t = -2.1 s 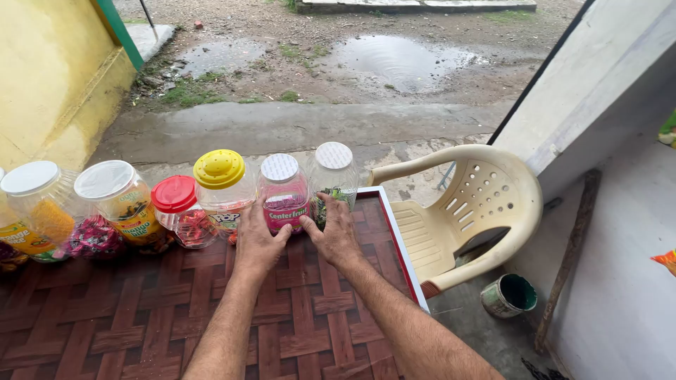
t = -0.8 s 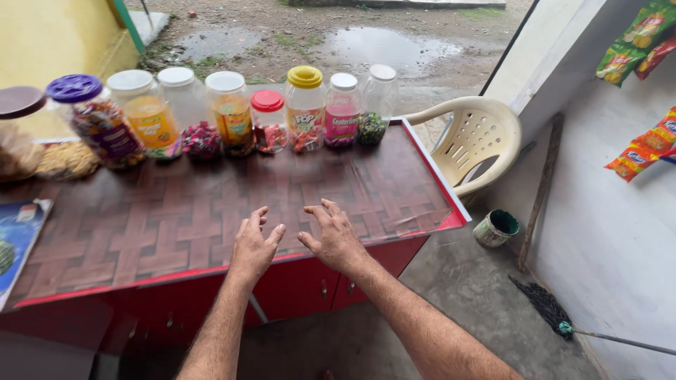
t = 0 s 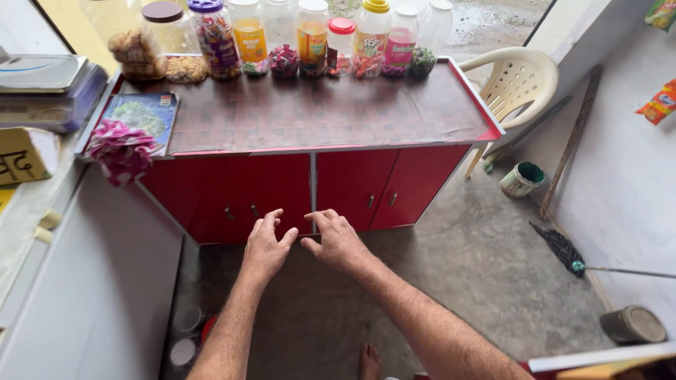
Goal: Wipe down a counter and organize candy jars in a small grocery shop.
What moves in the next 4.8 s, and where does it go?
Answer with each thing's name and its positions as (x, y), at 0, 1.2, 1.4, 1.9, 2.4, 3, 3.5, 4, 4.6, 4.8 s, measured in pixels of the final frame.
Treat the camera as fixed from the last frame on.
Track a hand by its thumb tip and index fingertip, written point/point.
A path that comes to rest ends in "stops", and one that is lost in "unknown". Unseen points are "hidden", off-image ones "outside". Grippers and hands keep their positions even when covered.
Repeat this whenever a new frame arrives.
left hand: (294, 230)/(278, 213) outside outside outside outside outside/(142, 373) (162, 375)/(141, 364) (167, 363)/(149, 356) (168, 353)/(151, 345) (168, 352)/(150, 345)
right hand: (302, 243)/(308, 217) outside outside outside outside outside/(163, 364) outside/(162, 353) (169, 374)/(169, 350) stops

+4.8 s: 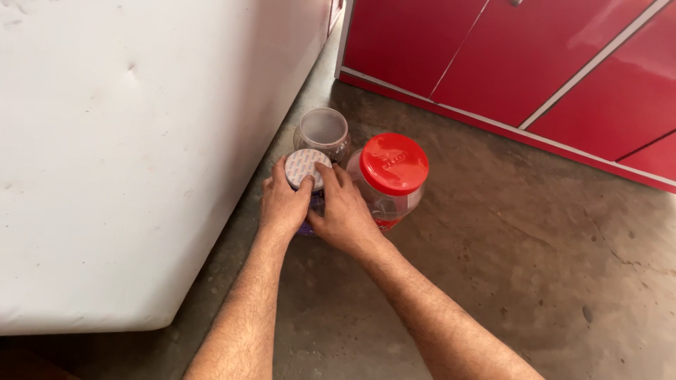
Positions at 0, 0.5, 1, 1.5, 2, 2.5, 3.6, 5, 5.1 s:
clear Alpenliebe candy jar with purple label and white lid: (309, 187) (307, 189) (299, 202) (290, 188) (293, 183) (302, 195) (290, 205) (292, 181) (283, 183)
left hand: (311, 179)/(282, 155) (328, 201)/(280, 159) (317, 189)/(266, 163) (287, 152)/(247, 139) (268, 142)/(218, 116) (296, 145)/(239, 136) (264, 157)/(291, 158) (270, 170)/(237, 106) (254, 175)/(225, 111)
right hand: (308, 210)/(322, 162) (320, 210)/(322, 163) (315, 202)/(323, 152) (294, 203)/(322, 130) (283, 213)/(342, 135) (288, 191)/(343, 142) (299, 188)/(348, 127) (322, 195)/(359, 95) (318, 211)/(342, 102)

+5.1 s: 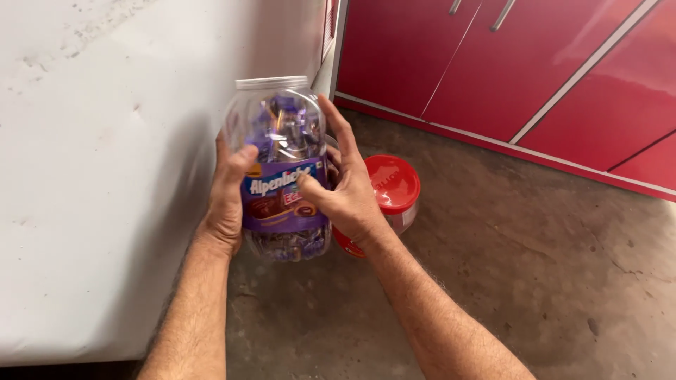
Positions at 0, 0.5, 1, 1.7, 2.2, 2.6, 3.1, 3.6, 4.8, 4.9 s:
clear Alpenliebe candy jar with purple label and white lid: (281, 172) (296, 231) (296, 217) (287, 188) (259, 182) (248, 180) (277, 189) (283, 172) (302, 190) (301, 191)
left hand: (254, 154)/(234, 113) (272, 169)/(249, 184) (271, 172)/(309, 203) (246, 169)/(290, 211) (233, 172)/(287, 193) (247, 177)/(286, 190) (235, 181)/(242, 150) (223, 147)/(246, 137) (282, 145)/(267, 162) (291, 147)/(267, 162)
right hand: (306, 187)/(327, 102) (299, 171)/(325, 165) (318, 144)/(302, 165) (341, 129)/(323, 146) (296, 142)/(283, 147) (284, 144)/(281, 140) (279, 161)/(307, 161) (296, 169)/(298, 174) (333, 171)/(312, 187) (336, 168)/(321, 178)

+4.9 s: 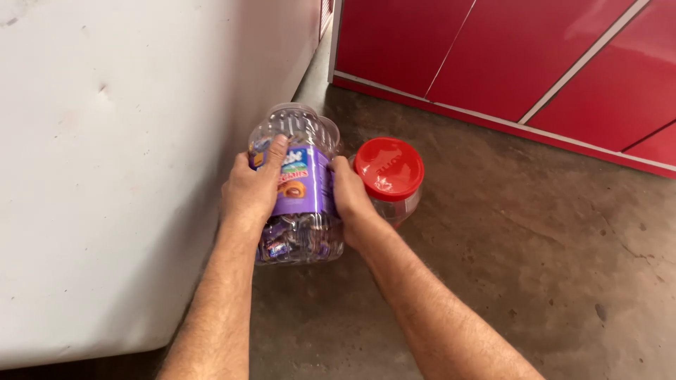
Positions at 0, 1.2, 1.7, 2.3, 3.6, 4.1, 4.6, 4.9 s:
clear Alpenliebe candy jar with purple label and white lid: (297, 187) (301, 179) (324, 128) hidden hidden hidden hidden hidden
left hand: (283, 140)/(258, 155) (287, 138)/(250, 132) (278, 52)/(212, 33) unknown
right hand: (334, 160)/(317, 170) (324, 144)/(321, 140) (375, 101)/(370, 36) unknown

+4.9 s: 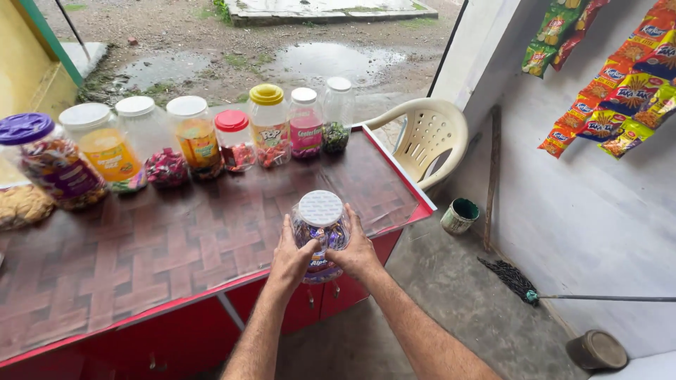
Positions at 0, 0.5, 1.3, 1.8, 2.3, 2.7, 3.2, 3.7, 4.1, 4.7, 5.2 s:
clear Alpenliebe candy jar with purple label and white lid: (320, 237) (330, 181) (340, 142) (362, 119) (366, 109) (367, 98) (369, 98) (368, 94) (367, 91) (364, 85) (363, 84)
left hand: (316, 244)/(282, 214) (327, 184)/(301, 162) (338, 141)/(317, 127) (350, 114)/(339, 110) (351, 97)/(348, 110) (350, 82)/(352, 98) (357, 80)/(349, 85) (365, 88)/(352, 81) (368, 88)/(354, 81) (359, 88)/(358, 68) (354, 79)/(355, 66)
right hand: (326, 255)/(350, 202) (335, 197)/(358, 157) (341, 150)/(365, 120) (366, 124)/(381, 98) (383, 116)/(391, 100) (381, 88)/(384, 93) (362, 100)/(387, 88) (361, 100)/(383, 77) (372, 104)/(374, 74) (360, 102)/(374, 68) (357, 101)/(371, 69)

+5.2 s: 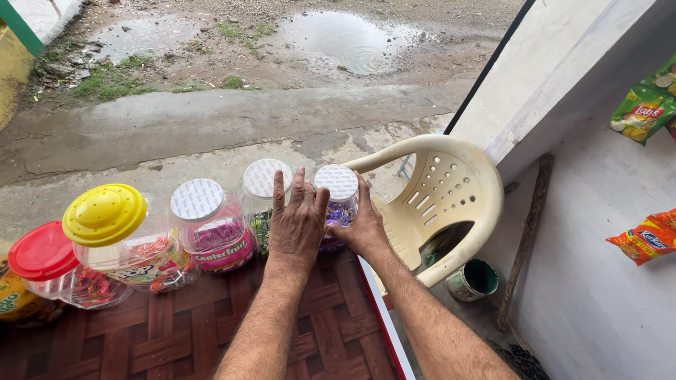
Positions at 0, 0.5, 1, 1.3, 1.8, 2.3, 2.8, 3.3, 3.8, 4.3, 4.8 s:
left hand: (317, 204)/(316, 192) (316, 210)/(316, 186) (307, 203)/(310, 189) (309, 206)/(311, 192) (310, 221)/(308, 191) (308, 231)/(312, 194) (312, 287)/(313, 242) outside/(239, 378) outside outside unknown
right hand: (323, 231)/(356, 172) (323, 220)/(354, 164) (320, 218)/(351, 162) (318, 227)/(338, 171) (337, 225)/(334, 171) (339, 242)/(337, 178) (324, 275)/(329, 225) outside/(271, 353) outside outside unknown

